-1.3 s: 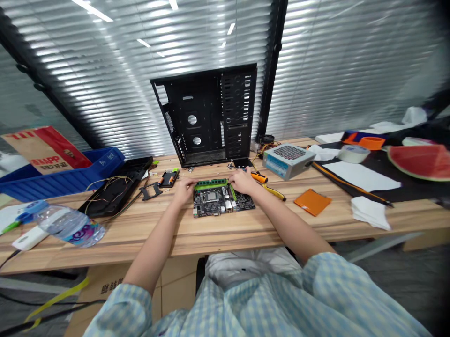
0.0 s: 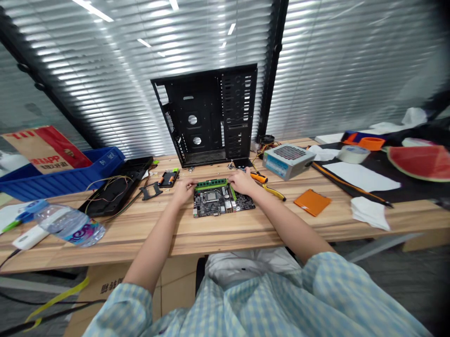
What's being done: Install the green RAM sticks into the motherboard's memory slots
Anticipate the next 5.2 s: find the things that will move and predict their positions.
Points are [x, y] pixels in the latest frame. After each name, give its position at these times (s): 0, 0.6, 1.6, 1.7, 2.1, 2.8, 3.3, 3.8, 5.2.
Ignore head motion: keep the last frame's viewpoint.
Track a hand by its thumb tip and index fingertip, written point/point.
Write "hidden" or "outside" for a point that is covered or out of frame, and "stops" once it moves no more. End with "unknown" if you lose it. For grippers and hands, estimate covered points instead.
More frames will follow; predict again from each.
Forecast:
left hand: [195, 185]/[198, 184] [195, 185]/[199, 185] [196, 186]/[198, 186] [196, 186]/[198, 187] [197, 187]/[199, 187] [199, 186]/[198, 187] [199, 183]/[200, 184] [199, 183]/[201, 184] [206, 188]/[213, 182]
right hand: [233, 182]/[229, 185] [230, 181]/[225, 181] [232, 181]/[224, 182] [232, 181]/[224, 182] [231, 181]/[224, 182] [230, 182]/[225, 182] [230, 182]/[225, 182] [230, 182]/[224, 179] [225, 177]/[230, 183]

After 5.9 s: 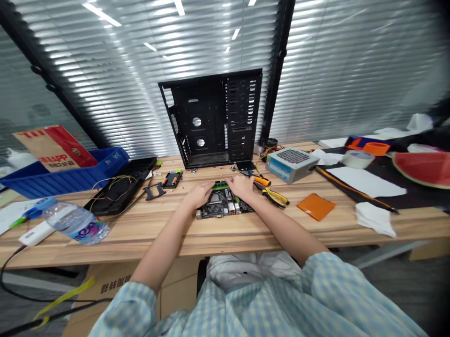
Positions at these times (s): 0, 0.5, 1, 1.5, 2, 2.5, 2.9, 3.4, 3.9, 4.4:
green RAM stick: [218, 185] [218, 185] [219, 185] [219, 185] [219, 184] [210, 187] [204, 188] stops
left hand: [212, 189]/[216, 184] [211, 190]/[216, 184] [211, 189]/[217, 185] [211, 189]/[217, 184] [212, 189]/[217, 184] [190, 181]/[192, 179] [193, 183]/[193, 191] [201, 182]/[198, 193] stops
right hand: [226, 177]/[233, 184] [226, 177]/[233, 183] [226, 178]/[231, 182] [226, 178]/[230, 181] [226, 177]/[231, 183] [218, 181]/[217, 181] [208, 193]/[201, 185] stops

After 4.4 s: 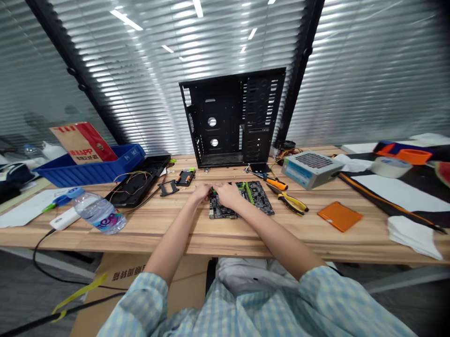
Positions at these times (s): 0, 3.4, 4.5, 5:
green RAM stick: [214, 189] [213, 174] stops
orange and black screwdriver: [276, 183] [269, 177] [279, 163] [278, 148]
left hand: [212, 184]/[211, 191] [254, 195]/[263, 163] [240, 198]/[243, 169] [236, 190]/[238, 166]
right hand: [220, 193]/[212, 186] [278, 176]/[272, 176] [292, 160]/[285, 163] [286, 144]/[283, 149]

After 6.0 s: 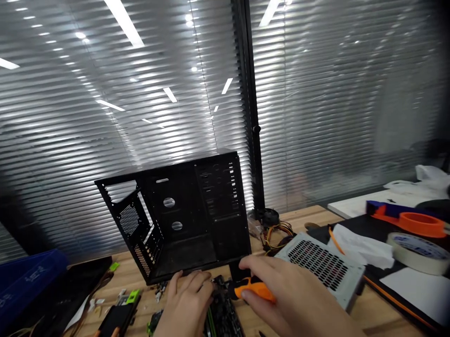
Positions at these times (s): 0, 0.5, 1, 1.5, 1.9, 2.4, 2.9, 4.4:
orange and black screwdriver: [253, 292] [256, 291] [255, 291] [255, 293] [255, 292] [254, 289] [252, 284] [257, 268]
left hand: [202, 297]/[217, 292] [208, 300]/[220, 298] [214, 309]/[229, 310] [215, 308]/[228, 314] [217, 310]/[227, 315] [218, 309]/[226, 320] [220, 311]/[227, 318] [235, 315]/[231, 311]
right hand: [250, 284]/[244, 275] [245, 283]/[242, 274] [246, 288]/[244, 286] [247, 288]/[244, 288] [246, 289]/[243, 288] [245, 285]/[235, 272] [246, 278]/[230, 264] [251, 265]/[236, 257]

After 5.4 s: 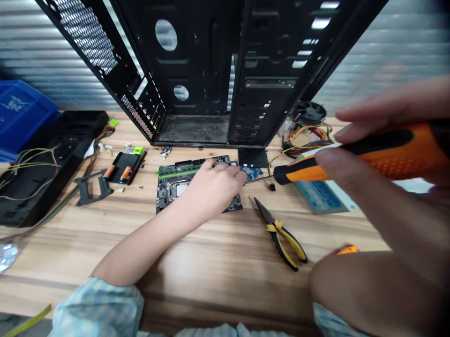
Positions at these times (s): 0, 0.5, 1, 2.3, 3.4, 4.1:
orange and black screwdriver: hidden hidden [399, 156] [290, 168] [314, 150] [318, 147]
left hand: [234, 184]/[236, 185] [233, 185]/[236, 186] [228, 184]/[234, 184] [218, 201]/[220, 190] [204, 204]/[212, 203] [222, 203]/[224, 190]

